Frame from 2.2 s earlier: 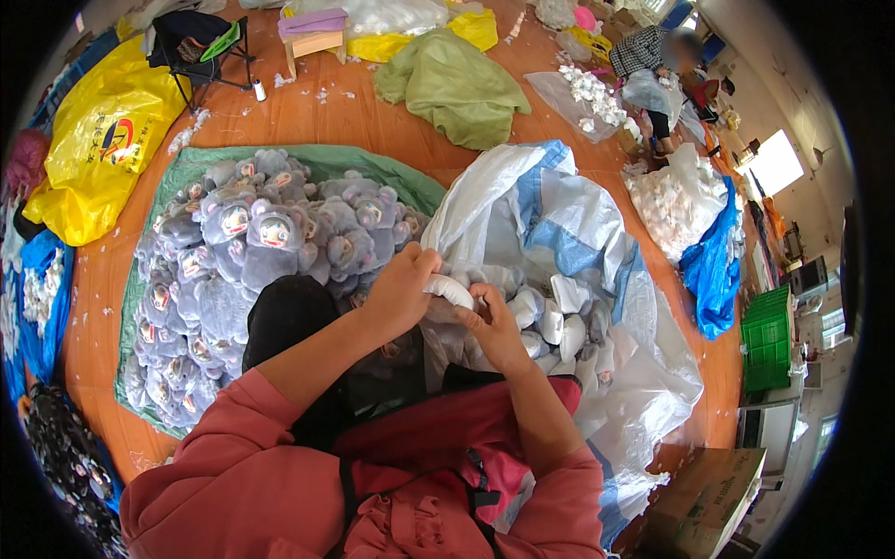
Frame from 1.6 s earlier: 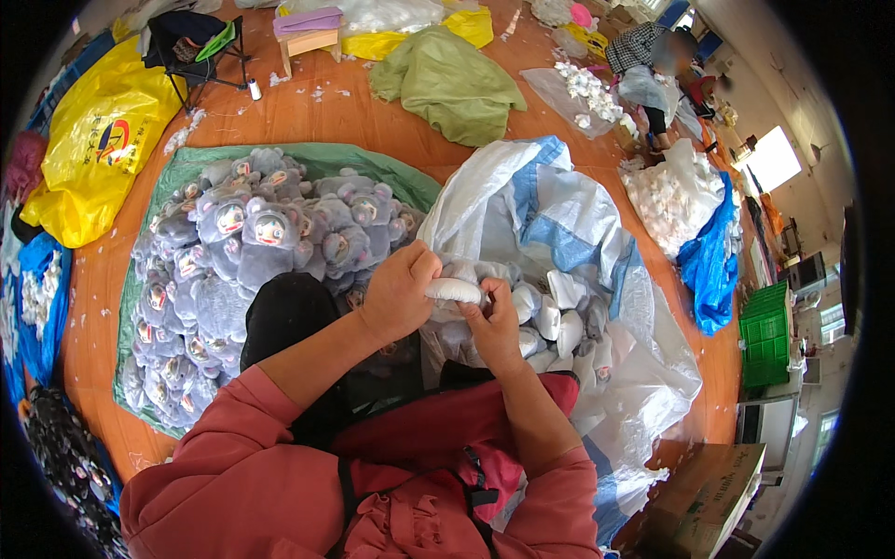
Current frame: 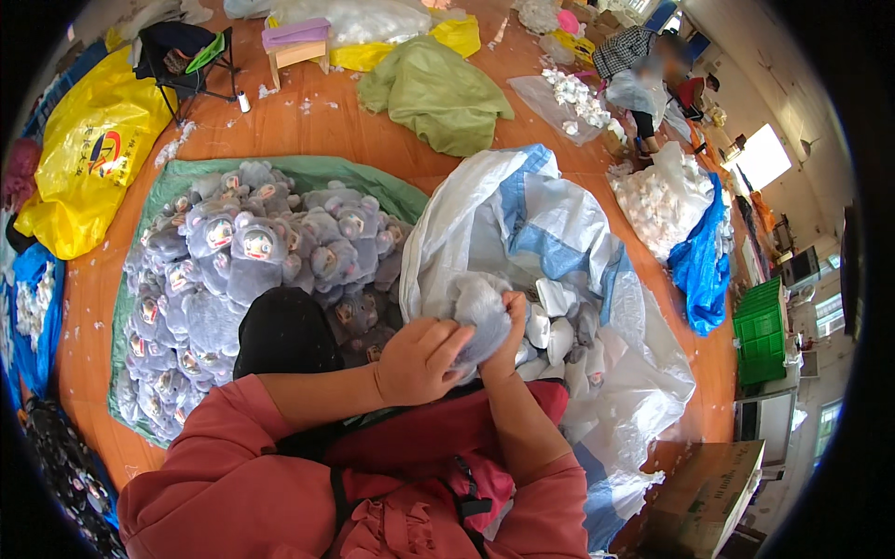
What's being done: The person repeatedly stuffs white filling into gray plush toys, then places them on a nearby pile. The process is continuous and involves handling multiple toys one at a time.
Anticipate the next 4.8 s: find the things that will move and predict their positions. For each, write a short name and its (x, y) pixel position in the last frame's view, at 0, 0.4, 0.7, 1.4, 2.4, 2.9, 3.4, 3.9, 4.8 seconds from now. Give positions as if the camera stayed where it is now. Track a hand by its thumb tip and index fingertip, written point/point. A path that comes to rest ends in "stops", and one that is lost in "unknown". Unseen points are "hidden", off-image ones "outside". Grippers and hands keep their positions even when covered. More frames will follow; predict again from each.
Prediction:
gray plush toy skin with doll face: (478, 319) (477, 329) (463, 327) (458, 326) (464, 318) (455, 315) (432, 322) (445, 334) (436, 344)
left hand: (461, 366)/(472, 329) (449, 322)/(456, 308) (444, 313)/(444, 299) (442, 312)/(445, 314) (429, 290)/(407, 299) (410, 265)/(391, 280) (420, 281)/(419, 268) (440, 328)/(440, 303) (437, 308)/(423, 321)
right hand: (496, 301)/(500, 308) (496, 300)/(496, 302) (486, 305)/(493, 308) (465, 310)/(484, 304) (493, 318)/(508, 314) (486, 321)/(508, 317) (472, 322)/(478, 310) (467, 324)/(474, 312) (456, 324)/(452, 316)

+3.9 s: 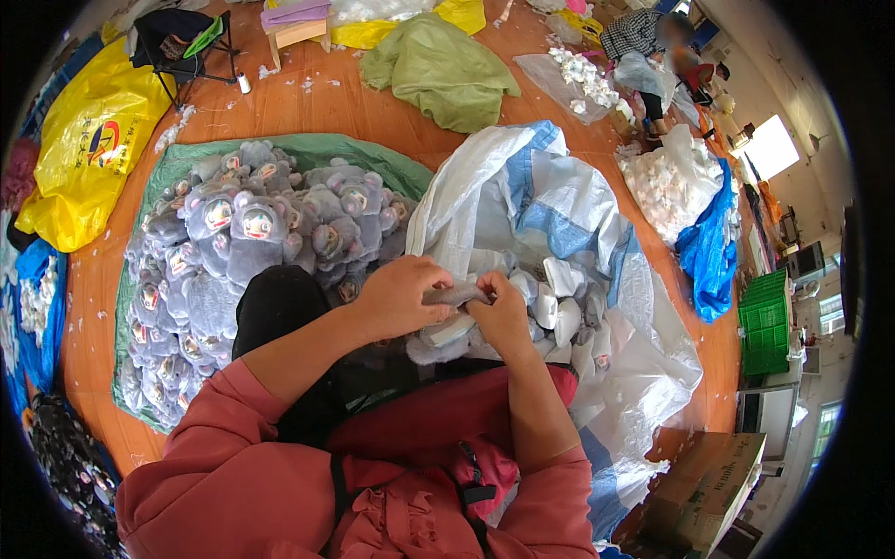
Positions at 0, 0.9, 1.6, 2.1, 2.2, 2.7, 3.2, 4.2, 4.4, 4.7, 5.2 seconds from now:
gray plush toy skin with doll face: (450, 313) (440, 323) (432, 317) (426, 298) (429, 294) (453, 304) (451, 304) (427, 278) (421, 269) (438, 280) (452, 264)
left hand: (445, 307)/(445, 281) (442, 286)/(427, 300) (438, 284)/(416, 291) (449, 304)/(433, 304) (444, 296)/(428, 295) (437, 279)/(430, 265) (438, 287)/(427, 284) (440, 283)/(425, 286) (447, 294)/(433, 296) (436, 270)/(433, 266) (428, 284)/(457, 260)
right hand: (472, 303)/(480, 290) (462, 302)/(458, 294) (448, 304)/(449, 298) (445, 300)/(447, 297) (446, 296)/(446, 293) (485, 282)/(479, 276) (476, 282)/(473, 273) (442, 297)/(440, 301) (446, 296)/(448, 304) (448, 292)/(453, 296) (478, 290)/(482, 294)

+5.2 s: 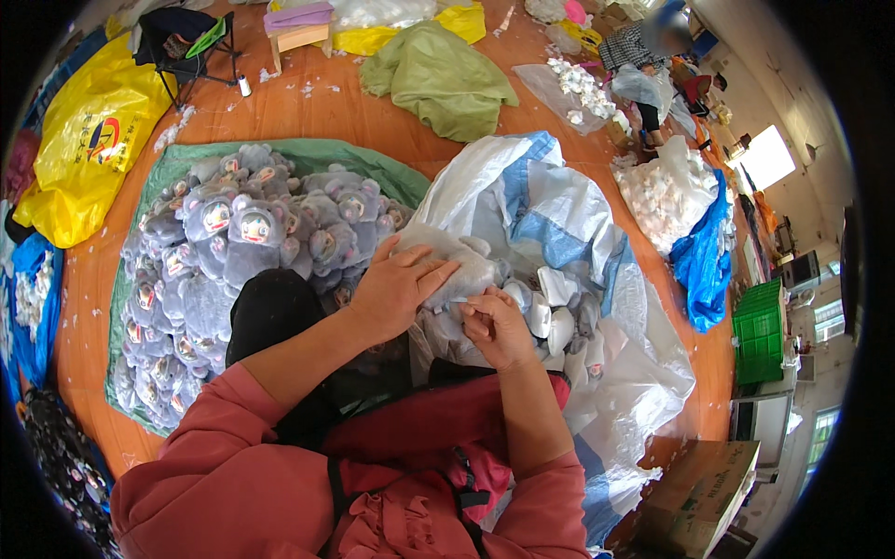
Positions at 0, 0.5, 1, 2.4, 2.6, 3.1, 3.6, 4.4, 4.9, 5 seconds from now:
gray plush toy skin with doll face: (447, 271) (453, 292) (451, 302) (448, 303) (441, 305) (449, 312) (433, 307) (470, 300) (461, 305) (455, 294)
left hand: (424, 291)/(452, 267) (409, 300)/(419, 293) (409, 305)/(422, 291) (424, 312)/(437, 281) (425, 316)/(438, 286) (428, 321)/(443, 295) (419, 314)/(429, 291) (439, 301)/(427, 259) (429, 320)/(420, 279) (420, 318)/(407, 265)
right hand: (472, 298)/(477, 302) (480, 290)/(484, 276) (477, 295)/(490, 292) (481, 319)/(471, 289) (490, 288)/(471, 288) (500, 283)/(477, 277) (464, 308)/(460, 295) (523, 279)/(515, 280) (531, 275)/(515, 267) (525, 276)/(516, 260)

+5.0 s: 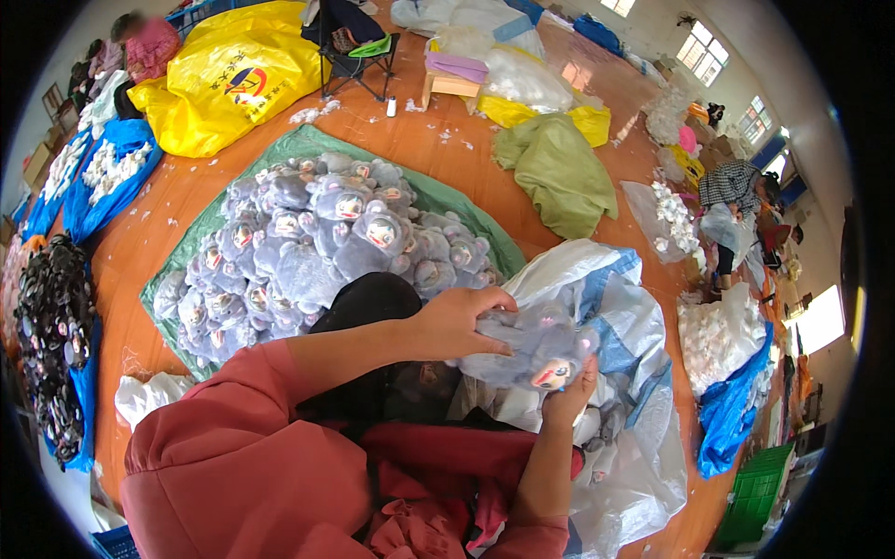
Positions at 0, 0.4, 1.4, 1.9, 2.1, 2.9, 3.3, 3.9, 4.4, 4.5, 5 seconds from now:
gray plush toy skin with doll face: (529, 351) (517, 327) (496, 354) (508, 355) (503, 346) (506, 303) (510, 293) (290, 192) (281, 212) stops
left hand: (503, 355)/(509, 311) (475, 325)/(494, 288) (466, 346)/(491, 332) (463, 346)/(482, 326) (468, 330)/(476, 310) (464, 284)/(461, 279) (461, 272)/(458, 263) (271, 214)/(271, 211) (294, 234)/(274, 218) (308, 231)/(290, 212) (326, 232)/(308, 212)
right hand: (583, 359)/(580, 345) (566, 350)/(559, 337) (499, 363)/(506, 353) (526, 364)/(532, 363) (538, 349)/(544, 347) (503, 346)/(494, 347) (507, 346)/(499, 349) (508, 356)/(504, 353) (505, 361)/(500, 357) (501, 362)/(496, 357) (522, 355)/(519, 351)

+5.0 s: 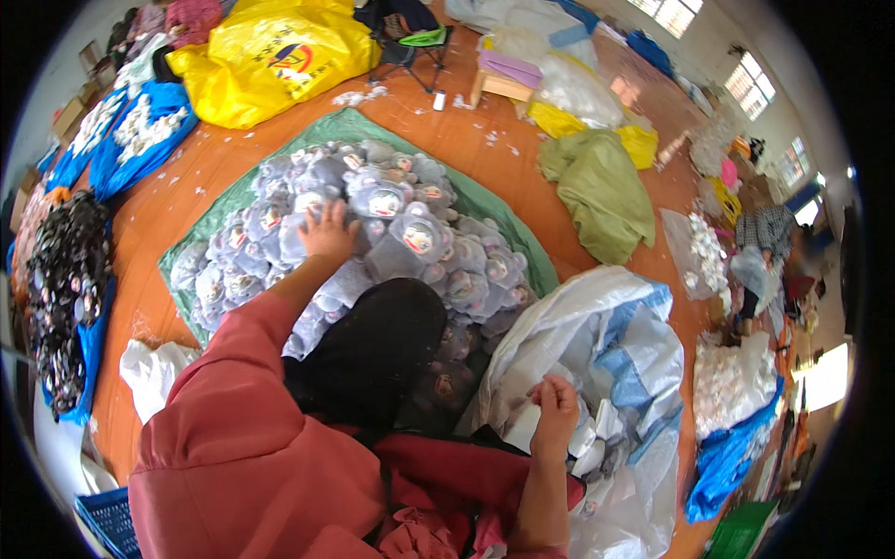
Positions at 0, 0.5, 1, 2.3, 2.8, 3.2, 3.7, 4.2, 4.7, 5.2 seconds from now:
gray plush toy skin with white lining: hidden (526, 426) (527, 429) (502, 399) (516, 390) (520, 399) (523, 405) (536, 407) (535, 376) (523, 392)
left hand: (359, 226)/(342, 203) (562, 305)/(573, 252) (545, 320)/(557, 291) (542, 383)/(523, 382) (556, 369)/(547, 380) (552, 373)/(540, 380) (551, 389)/(542, 386) (547, 397)/(549, 368) (552, 362)/(562, 355) (548, 381)/(549, 375)
right hand: (545, 384)/(542, 379) (567, 413)/(575, 410) (521, 426)/(548, 415) (509, 406)/(552, 363) (521, 397)/(549, 385) (534, 390)/(553, 377) (535, 390)/(550, 376) (542, 388)/(541, 375) (558, 390)/(555, 368) (538, 389)/(534, 377)

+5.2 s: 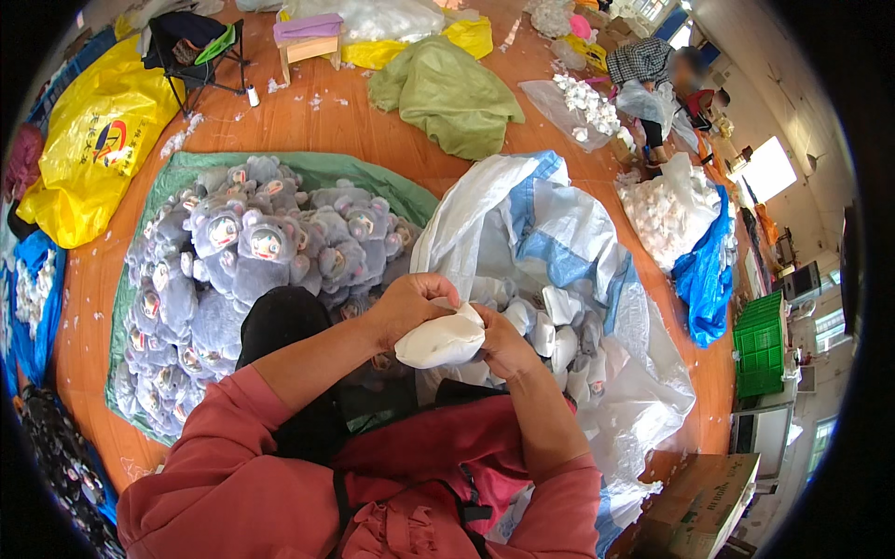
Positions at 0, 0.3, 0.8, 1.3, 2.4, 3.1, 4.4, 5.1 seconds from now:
gray plush toy skin with white lining: (442, 338) (456, 340) (475, 330) (459, 322) (463, 341) (449, 323) (464, 300) (441, 322)
left hand: (459, 316)/(457, 309) (460, 310)/(460, 299) (470, 363)/(487, 336) (448, 339)/(466, 288) (448, 325)/(462, 302) (442, 318)/(439, 316) (442, 310)/(458, 269) (443, 315)/(448, 275)
right hand: (456, 326)/(448, 314) (455, 313)/(453, 307) (477, 294)/(456, 297) (464, 322)/(462, 291) (467, 351)/(493, 300) (452, 329)/(461, 302) (471, 311)/(484, 295) (431, 354)/(450, 335)

